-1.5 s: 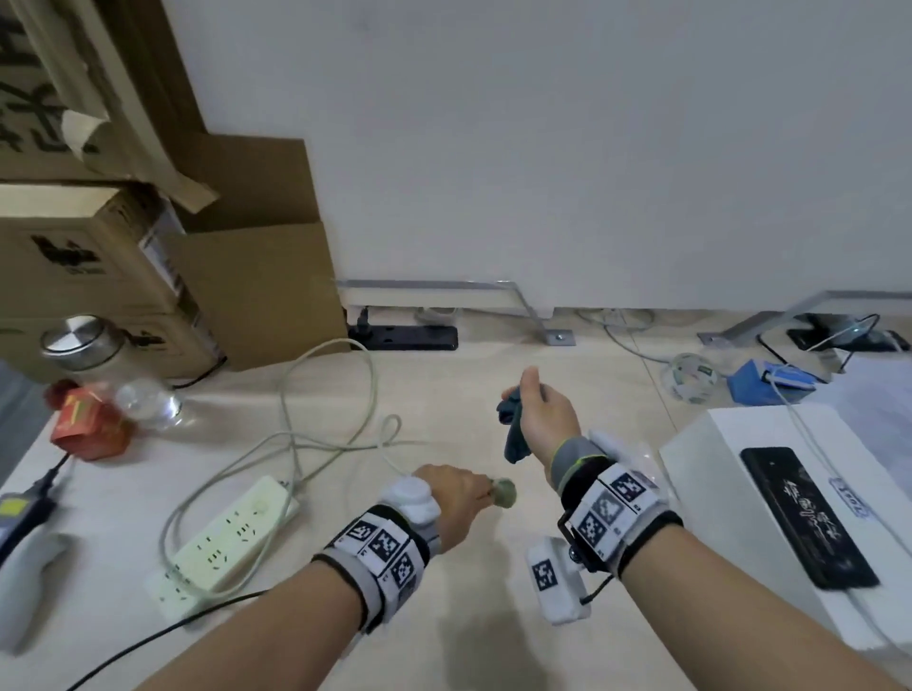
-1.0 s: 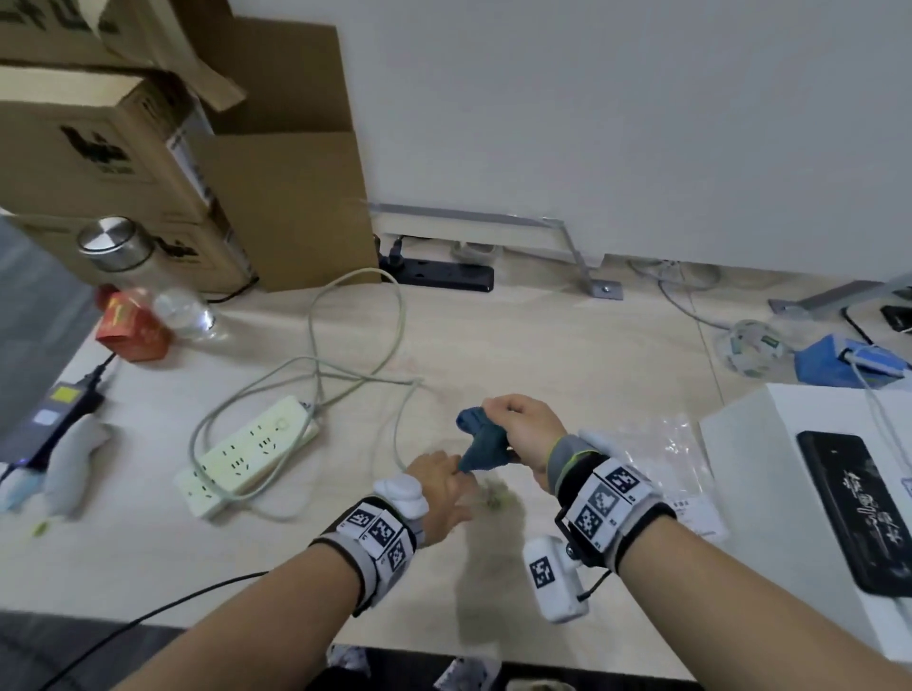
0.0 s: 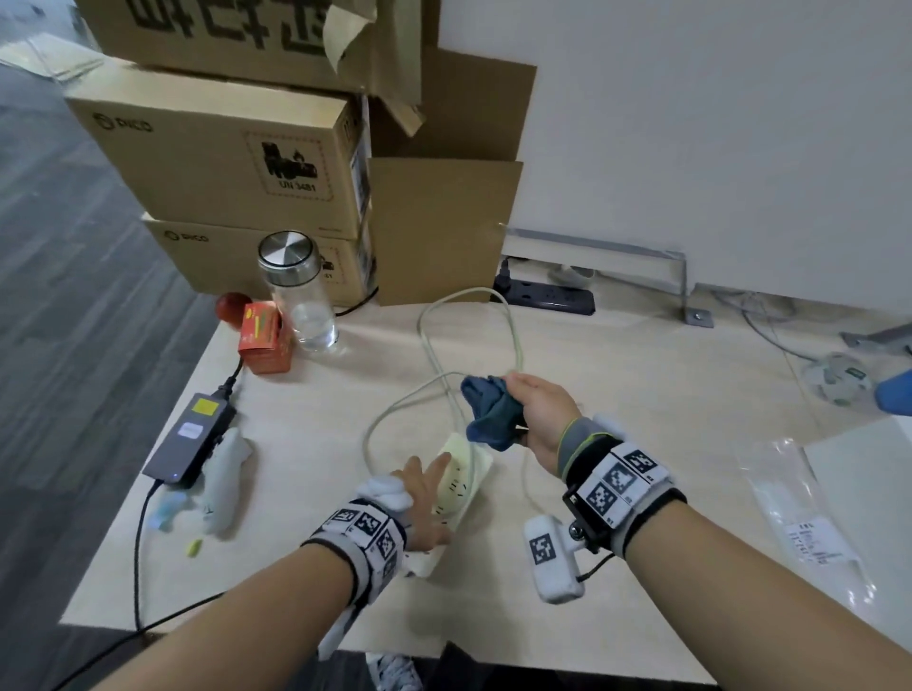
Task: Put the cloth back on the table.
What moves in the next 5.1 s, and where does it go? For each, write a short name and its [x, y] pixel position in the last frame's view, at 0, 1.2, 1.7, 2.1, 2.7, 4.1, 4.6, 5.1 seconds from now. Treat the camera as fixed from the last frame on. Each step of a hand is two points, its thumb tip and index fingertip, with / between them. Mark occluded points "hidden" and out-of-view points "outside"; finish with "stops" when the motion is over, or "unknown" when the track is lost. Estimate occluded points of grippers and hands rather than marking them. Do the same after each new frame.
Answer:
blue cloth: [492, 410] [323, 359] [290, 379] [285, 372] [325, 359] [325, 363] [337, 427] [321, 400]
white power strip: [452, 496] [441, 524] stops
pale power strip cord with plug: [456, 349] [326, 288] stops
left hand: [456, 530]/[447, 450] [263, 309]/[287, 326] [272, 304]/[313, 308] [238, 286]/[280, 276] [223, 327]/[278, 363] [258, 355]/[263, 355] [273, 382]/[265, 401] [315, 414]/[314, 409]
right hand: [505, 376]/[493, 385] [338, 345]/[350, 362] [286, 378]/[303, 329] [297, 339]/[314, 342] [288, 304]/[272, 304] [342, 365]/[362, 359] [322, 404]/[335, 426] [304, 384]/[301, 394]

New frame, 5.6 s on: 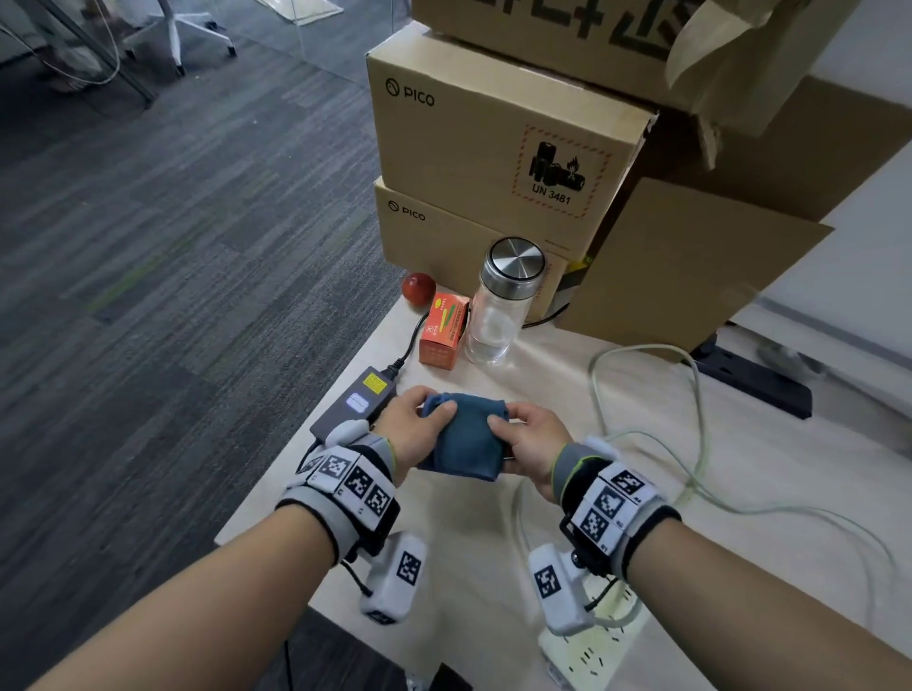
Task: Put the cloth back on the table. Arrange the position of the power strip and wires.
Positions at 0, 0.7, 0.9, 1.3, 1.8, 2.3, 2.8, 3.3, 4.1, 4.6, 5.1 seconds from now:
blue cloth: [465, 436] [436, 420] [436, 420] [436, 420] [436, 420] [436, 420] [436, 420] [436, 420] [436, 420] [436, 420] hidden
white power strip: [601, 631] [601, 631] [617, 617] [647, 620] [719, 671] outside outside outside outside outside outside
pale power strip cord with plug: [691, 463] [684, 460] [684, 471] [684, 471] [679, 469] [775, 518] [704, 486] [636, 398] [607, 398] stops
left hand: [453, 401]/[450, 408] [573, 497]/[560, 461] [631, 591]/[615, 505] [669, 673]/[650, 536] outside/[714, 582] outside/[828, 649] [791, 637]/[803, 601] [648, 535]/[628, 515] [794, 646]/[792, 604] outside/[865, 654] outside/[910, 652]
right hand: [489, 417]/[484, 415] [591, 464]/[592, 463] [671, 515]/[666, 513] [851, 645]/[866, 616] outside outside outside [799, 568]/[803, 545] [838, 682]/[887, 651] outside outside

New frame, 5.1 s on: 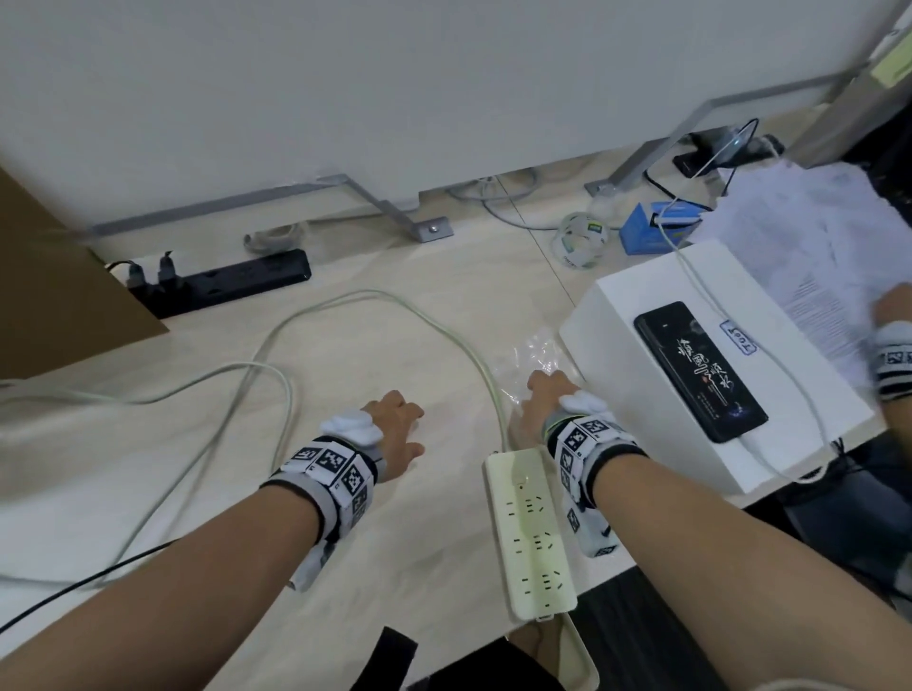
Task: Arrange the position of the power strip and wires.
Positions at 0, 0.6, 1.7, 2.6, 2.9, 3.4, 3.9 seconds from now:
pale power strip cord with plug: [262, 362] [262, 362] [381, 259] [394, 221] [389, 196] [389, 196] [392, 207]
left hand: [426, 439]/[421, 405] [420, 349]/[410, 326] [339, 264]/[347, 272] [378, 270]/[363, 260] [390, 247]/[387, 238] [408, 258]/[417, 267] [402, 237]/[401, 253]
right hand: [526, 412]/[535, 397] [484, 270]/[479, 275] [439, 243]/[444, 262] [443, 251]/[455, 260] [436, 185]/[421, 193] [446, 183]/[431, 191] [455, 252]/[450, 273]

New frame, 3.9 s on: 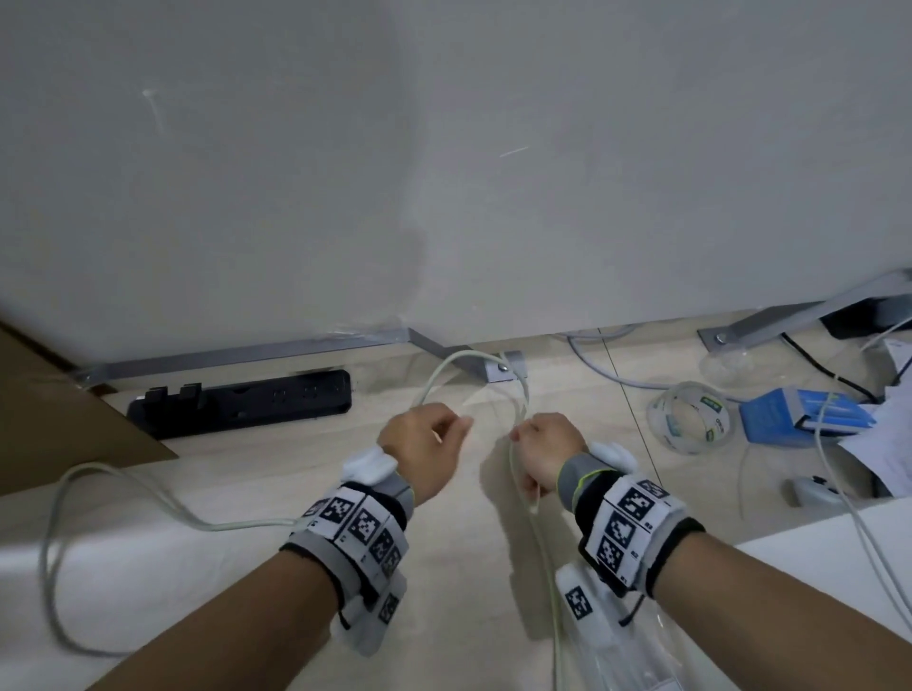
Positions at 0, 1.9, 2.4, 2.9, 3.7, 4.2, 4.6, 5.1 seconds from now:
pale power strip cord with plug: [459, 355] [455, 364] [453, 367] [451, 369] [446, 374] [462, 363] stops
white zip tie: [482, 390] hidden [484, 356] [478, 361] [473, 360] stops
left hand: [464, 413]/[460, 431] [445, 378]/[443, 384] [470, 372]/[469, 386] [465, 371]/[469, 376] [427, 363]/[444, 391] [454, 365]/[440, 398] [452, 361]/[446, 388] [444, 367]/[431, 396]
right hand: [527, 429]/[516, 448] [461, 371]/[465, 366] [492, 371]/[495, 377] [481, 376]/[485, 388] [484, 380]/[481, 379] [475, 400]/[470, 376] [473, 417]/[470, 355] [468, 395]/[472, 375]

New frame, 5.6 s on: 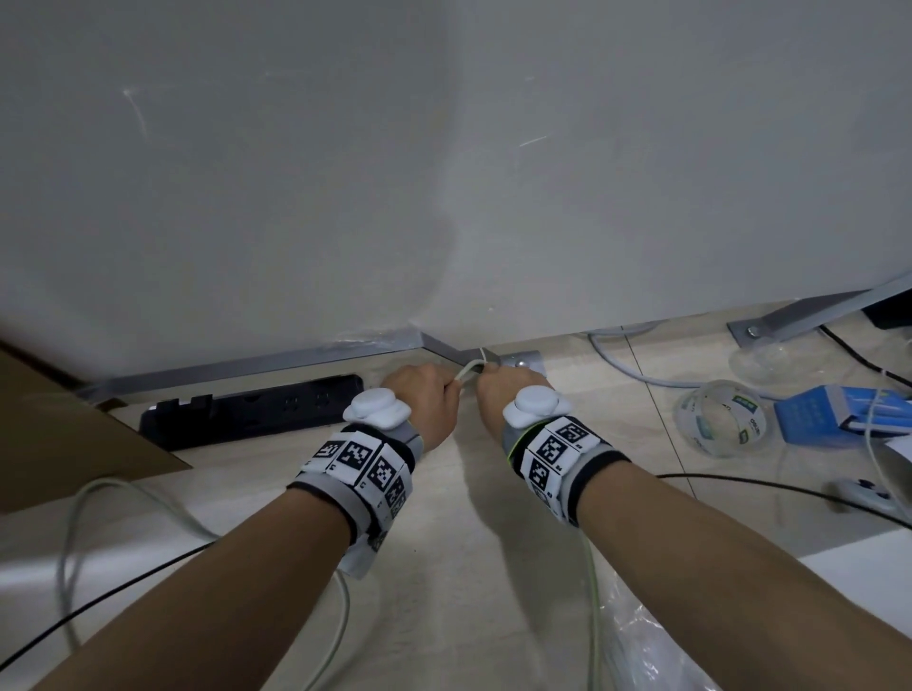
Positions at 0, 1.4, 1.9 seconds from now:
pale power strip cord with plug: [469, 369] [370, 497] [370, 497]
white zip tie: [483, 356] [455, 434] [455, 434]
left hand: [455, 377]/[445, 402] [187, 663]/[221, 610] outside/[162, 660]
right hand: [500, 389]/[493, 388] [308, 616]/[340, 586] outside/[288, 672]

